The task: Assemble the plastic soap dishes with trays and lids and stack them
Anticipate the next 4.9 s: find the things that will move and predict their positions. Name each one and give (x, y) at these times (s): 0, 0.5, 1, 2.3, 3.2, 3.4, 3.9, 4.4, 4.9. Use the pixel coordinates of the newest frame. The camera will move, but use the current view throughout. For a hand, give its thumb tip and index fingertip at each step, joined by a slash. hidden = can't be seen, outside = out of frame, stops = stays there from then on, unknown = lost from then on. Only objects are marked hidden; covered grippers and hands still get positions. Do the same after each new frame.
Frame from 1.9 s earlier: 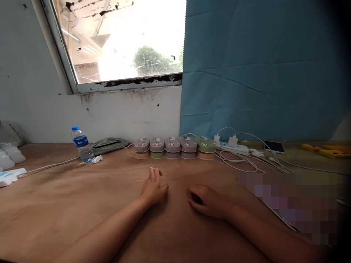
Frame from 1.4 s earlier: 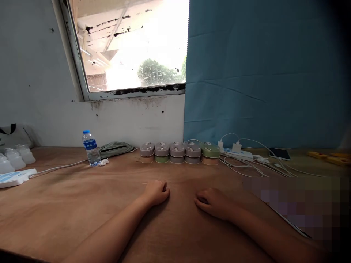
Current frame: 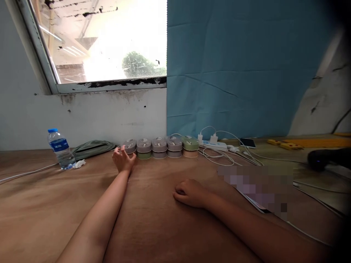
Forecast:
gray slotted soap dish insert: (129, 147) (130, 147) hidden (151, 185) (145, 187) (144, 185) (132, 164) (102, 163) (108, 156)
clear lid with round sticker: (129, 142) (129, 143) hidden (151, 175) (165, 172) (163, 172) (162, 174) (165, 172) (165, 172)
cream soap dish tray: hidden hidden hidden (137, 202) (132, 202) (132, 202) (132, 202) (138, 195) (142, 190)
right hand: (175, 193)/(183, 199) (175, 193)/(184, 199) (175, 191)/(173, 182) (157, 193)/(158, 165) (163, 177)/(165, 168) (161, 181)/(158, 168) (159, 188)/(157, 176) (159, 198)/(156, 200) (160, 200)/(156, 198)

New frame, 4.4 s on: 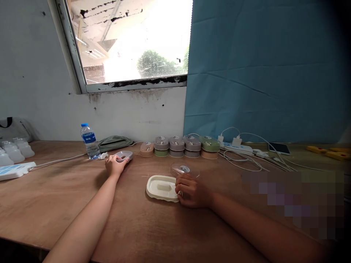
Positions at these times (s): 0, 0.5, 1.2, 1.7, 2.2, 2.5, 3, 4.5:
gray slotted soap dish insert: (124, 156) (128, 151) stops
clear lid with round sticker: (185, 171) (185, 171) (184, 168) (185, 161) (189, 176) (131, 151) (117, 164) (119, 164)
cream soap dish tray: (163, 188) (165, 185) (166, 188) (166, 188) (166, 188) (166, 188) (166, 188) (181, 155)
pink slotted soap dish insert: (146, 150) (146, 150) (146, 150) (146, 150) (146, 150) (146, 150) (146, 150) (182, 186)
clear lid with round sticker: (147, 146) (147, 146) (147, 146) (147, 146) (147, 146) (147, 146) (147, 146) (183, 180)
left hand: (128, 158)/(121, 161) (133, 153)/(127, 155) (142, 152)/(139, 150) (164, 177)/(167, 175) (166, 182)/(172, 180) (131, 162)/(136, 161) (121, 166)/(123, 166) (177, 197)/(177, 181)
right hand: (181, 195)/(178, 196) (182, 196)/(177, 194) (188, 175)/(184, 166) (191, 163)/(188, 160) (196, 162)/(182, 173) (198, 161)/(190, 171) (187, 171)/(186, 176) (191, 168)/(188, 161)

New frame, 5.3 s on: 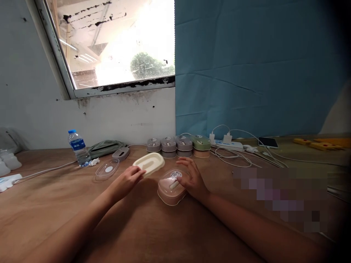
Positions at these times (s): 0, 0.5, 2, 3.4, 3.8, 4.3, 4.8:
clear lid with round sticker: (107, 170) (107, 170) (106, 169) (96, 173) stops
cream soap dish tray: (149, 164) (135, 153) stops
pink slotted soap dish insert: (172, 190) (172, 188) (172, 189) (157, 192) stops
clear lid with round sticker: (173, 183) (172, 181) (170, 182) (140, 176) (139, 176) (105, 163) (106, 167)
left hand: (143, 177)/(147, 173) (139, 157)/(140, 158) (114, 170)/(103, 160) (136, 165)/(135, 165) (138, 186)/(141, 183) (112, 165)/(113, 164) (110, 171)/(111, 171)
right hand: (177, 176)/(177, 166) (178, 179)/(175, 178) (179, 172)/(174, 170) (172, 197)/(166, 170) (171, 197)/(164, 174) stops

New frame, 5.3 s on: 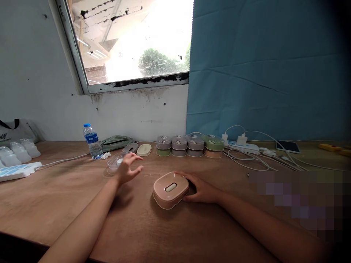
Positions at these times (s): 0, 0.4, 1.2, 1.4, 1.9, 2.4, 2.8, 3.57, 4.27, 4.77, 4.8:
pink slotted soap dish insert: (171, 189) (174, 183) (138, 141) (131, 139) (131, 143) (132, 144) (133, 145) stops
cream soap dish tray: (169, 206) (174, 197) (170, 189) (170, 189) (171, 189) (171, 189) (171, 189) (152, 159) (146, 146) stops
left hand: (142, 169)/(143, 162) (169, 204)/(175, 189) (135, 145)/(134, 142) (135, 141)/(134, 140) (135, 147)/(135, 146) (135, 148)/(135, 146) (140, 145)/(140, 142) (153, 166)/(150, 167) (150, 150)/(148, 150) (147, 153)/(146, 153) (147, 153)/(146, 153)
right hand: (185, 201)/(176, 172) (186, 194)/(182, 170) (186, 199)/(179, 169) (186, 199)/(179, 170) (187, 199)/(179, 172) (187, 200)/(179, 173) (186, 198)/(178, 173) (184, 181)/(181, 171) (184, 185)/(182, 178) stops

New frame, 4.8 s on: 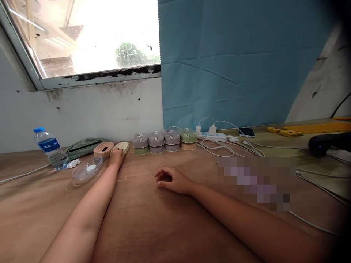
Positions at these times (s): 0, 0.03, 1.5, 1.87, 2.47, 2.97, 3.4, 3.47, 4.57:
gray soap dish with cream tray: (140, 142) (140, 142) (140, 142) (140, 142) (140, 142) (140, 140) (136, 149) (139, 155) (153, 192)
clear lid with round sticker: (140, 137) (140, 137) (140, 137) (140, 137) (140, 137) (140, 136) (134, 145) (137, 150) (135, 175)
left hand: (124, 154)/(123, 155) (123, 154)/(123, 155) (105, 149)/(101, 147) (106, 151)/(99, 148) unknown
right hand: (158, 185)/(156, 178) (158, 185)/(156, 178) (159, 181)/(157, 177) (159, 181)/(157, 176) (160, 181)/(157, 176) (160, 182)/(158, 177) (162, 178)/(159, 171) (163, 176)/(160, 167) (158, 183)/(155, 166)

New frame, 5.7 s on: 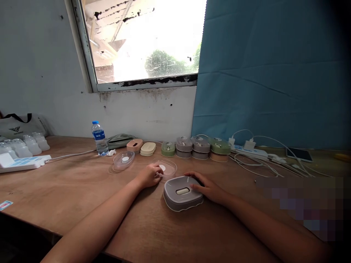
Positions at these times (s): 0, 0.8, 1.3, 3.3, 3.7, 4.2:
clear lid with round sticker: (164, 169) (123, 156) stops
left hand: (160, 176)/(164, 175) (130, 154)/(132, 154) (134, 157)/(134, 156) (263, 203)/(240, 195) (268, 217)/(249, 209) (242, 197)/(222, 190)
right hand: (191, 185)/(186, 175) (191, 185)/(185, 176) (192, 185)/(186, 176) (181, 166)/(180, 165) (186, 168)/(186, 170) (183, 168)/(185, 167)

